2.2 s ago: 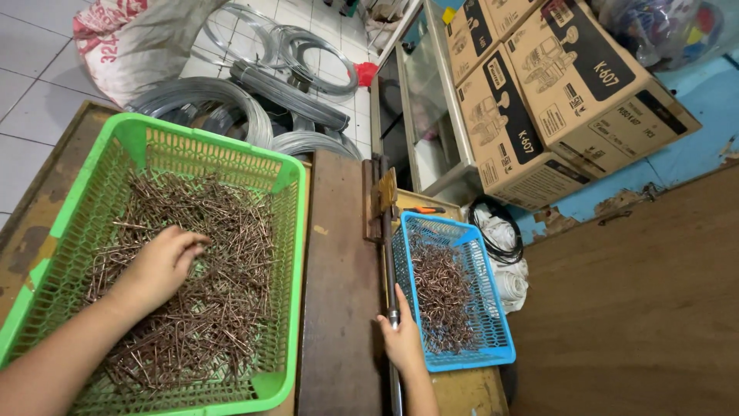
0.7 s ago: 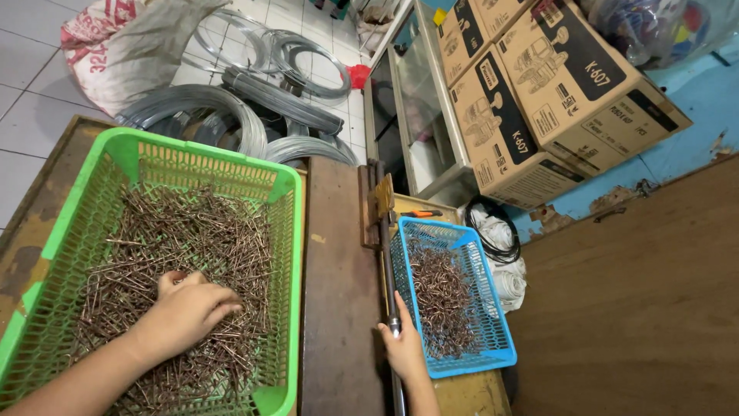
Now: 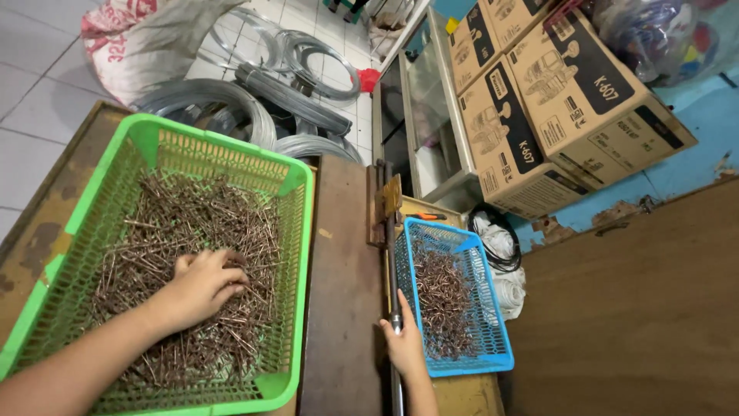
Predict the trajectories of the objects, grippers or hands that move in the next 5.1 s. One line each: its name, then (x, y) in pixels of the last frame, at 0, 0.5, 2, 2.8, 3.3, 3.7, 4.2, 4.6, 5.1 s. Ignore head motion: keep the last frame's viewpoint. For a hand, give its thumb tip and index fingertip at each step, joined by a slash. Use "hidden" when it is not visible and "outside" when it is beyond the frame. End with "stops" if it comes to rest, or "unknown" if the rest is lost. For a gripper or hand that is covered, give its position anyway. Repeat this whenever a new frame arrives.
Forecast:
long steel cutter lever: (393, 287) (393, 288) (415, 286) (416, 285) (404, 289) (402, 289) (394, 289) stops
U-shaped copper wire piece: hidden hidden (362, 215) (376, 218) (379, 216) stops
left hand: (239, 293)/(249, 288) (237, 279)/(239, 275) (348, 216)/(350, 212) (369, 217)/(368, 214) (372, 216)/(370, 213) (373, 212)/(371, 192) (443, 312)/(448, 288) (444, 313)/(450, 290) (439, 317)/(447, 295)
right hand: (382, 321)/(398, 290) (382, 325)/(398, 293) (406, 316)/(417, 279) (407, 312)/(417, 277) (396, 316)/(407, 283) (395, 316)/(407, 284) (386, 321)/(392, 317) (382, 320)/(391, 324) (381, 326)/(384, 333)

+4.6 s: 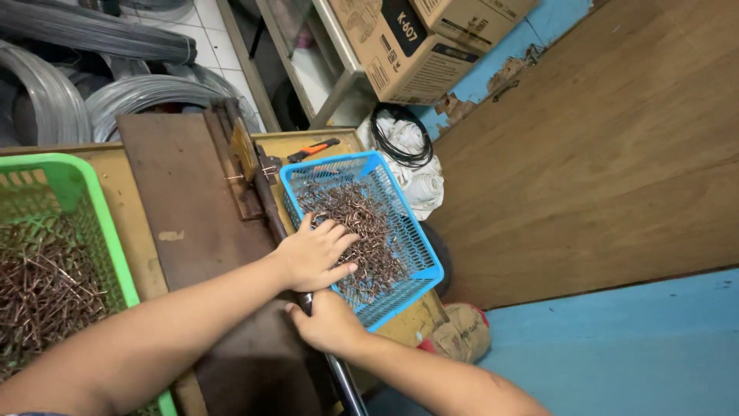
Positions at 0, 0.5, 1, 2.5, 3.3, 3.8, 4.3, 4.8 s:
U-shaped copper wire piece: (245, 176) (245, 176) (245, 176) (227, 182) hidden hidden hidden hidden
left hand: (356, 268)/(356, 235) (352, 271)/(356, 240) (347, 273)/(351, 245) (220, 181)/(221, 177) (196, 288)/(190, 286) (109, 279)/(86, 233) unknown
right hand: (288, 307)/(303, 300) (294, 305)/(301, 308) (293, 300)/(301, 312) (298, 315)/(300, 258) (291, 312)/(299, 261) (294, 308)/(301, 258) (293, 305)/(298, 255) (298, 297)/(301, 251)

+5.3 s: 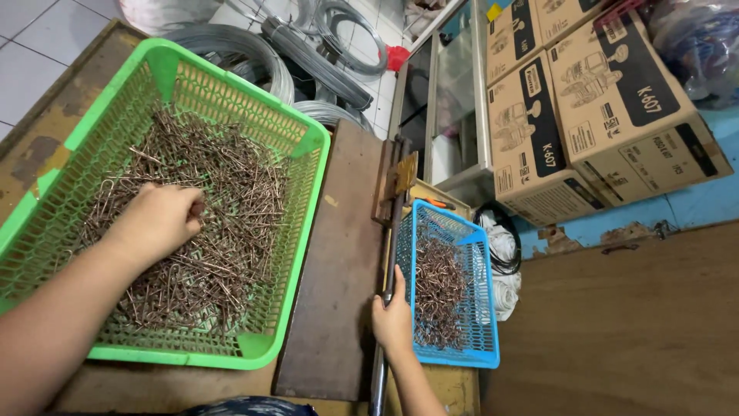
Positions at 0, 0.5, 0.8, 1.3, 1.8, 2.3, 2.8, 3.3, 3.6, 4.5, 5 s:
long steel cutter lever: (389, 272) (390, 268) (390, 269) (390, 269) (391, 268) (389, 273) (389, 280) (427, 273) (435, 273) (417, 277) (407, 278)
U-shaped copper wire piece: hidden hidden hidden hidden hidden (208, 186) (316, 212) (394, 197) (401, 198) (415, 200) (418, 202)
left hand: (202, 229)/(202, 217) (203, 194)/(201, 163) (215, 195)/(222, 180) (209, 184)/(224, 165) (217, 186)/(226, 176) (201, 203)/(214, 178) (268, 226)/(280, 206) (343, 192)/(343, 196) (352, 191)/(356, 199) (378, 198)/(376, 191) (376, 199)/(376, 194)
right hand: (379, 299)/(397, 267) (378, 298)/(396, 266) (379, 298)/(397, 266) (380, 299)/(398, 267) (380, 300)/(398, 267) (380, 301)/(397, 268) (372, 301)/(397, 269) (415, 293)/(431, 255) (423, 297)/(438, 258) (406, 304)/(419, 269) (397, 306)/(410, 273)

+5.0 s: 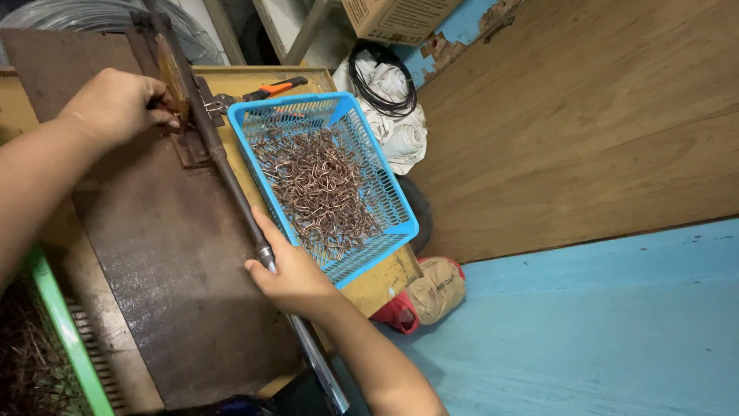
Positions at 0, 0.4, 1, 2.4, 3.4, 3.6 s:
U-shaped copper wire piece: (193, 112) (183, 114) (183, 114) (183, 114) (169, 123) (168, 125)
left hand: (171, 123)/(168, 116) (171, 131)/(154, 93) (312, 204)/(304, 170) (310, 216)/(313, 180) (185, 127)/(173, 109) (164, 123)/(154, 115)
right hand: (251, 266)/(253, 209) (248, 264)/(251, 210) (241, 260)/(256, 248) (243, 258)/(256, 271) (239, 265)/(266, 231) (241, 268)/(268, 216)

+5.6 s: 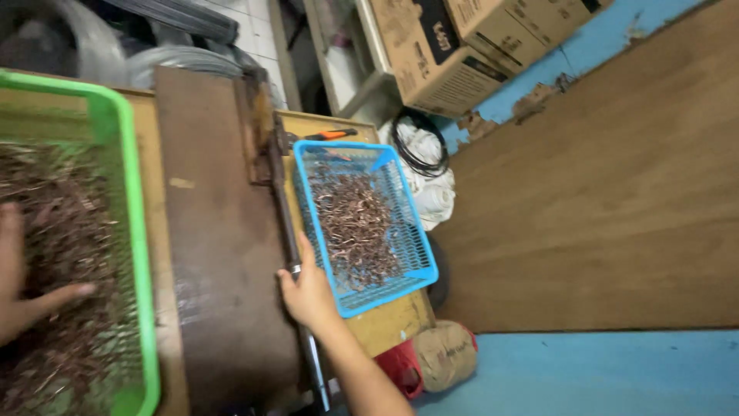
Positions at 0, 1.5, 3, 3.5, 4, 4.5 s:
left hand: (81, 293)/(12, 212) (11, 256)/(41, 228) (71, 291)/(80, 282) (75, 259)/(84, 262) (54, 241)/(73, 221) (73, 236)/(71, 229)

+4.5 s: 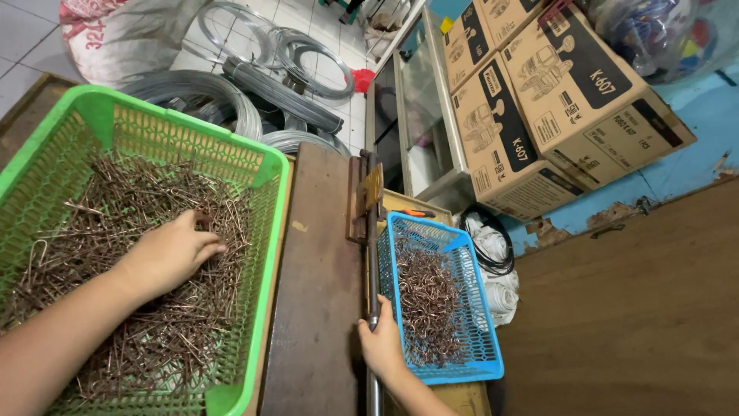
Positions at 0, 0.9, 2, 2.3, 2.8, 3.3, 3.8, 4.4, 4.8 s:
long steel cutter lever: (373, 287) (372, 291) (415, 271) (412, 274) (412, 269) (391, 284) (386, 284) (380, 285) (370, 282)
U-shaped copper wire piece: hidden (223, 248) (341, 204) (341, 207) (351, 209) (355, 214) (358, 213) (364, 212) (369, 210)
left hand: (224, 250)/(220, 245) (221, 256)/(220, 245) (330, 206)/(333, 201) (330, 205)/(329, 204) (345, 208)/(342, 205) (353, 210)/(349, 207) (356, 208)/(350, 207) (387, 204)/(380, 193) (424, 297)/(422, 273)
right hand: (362, 322)/(375, 297) (358, 321)/(379, 284) (405, 303)/(416, 262) (401, 305)/(412, 265) (403, 303)/(412, 262) (381, 316)/(395, 277) (376, 317)/(390, 280) (368, 315)/(386, 285) (361, 316)/(370, 304)

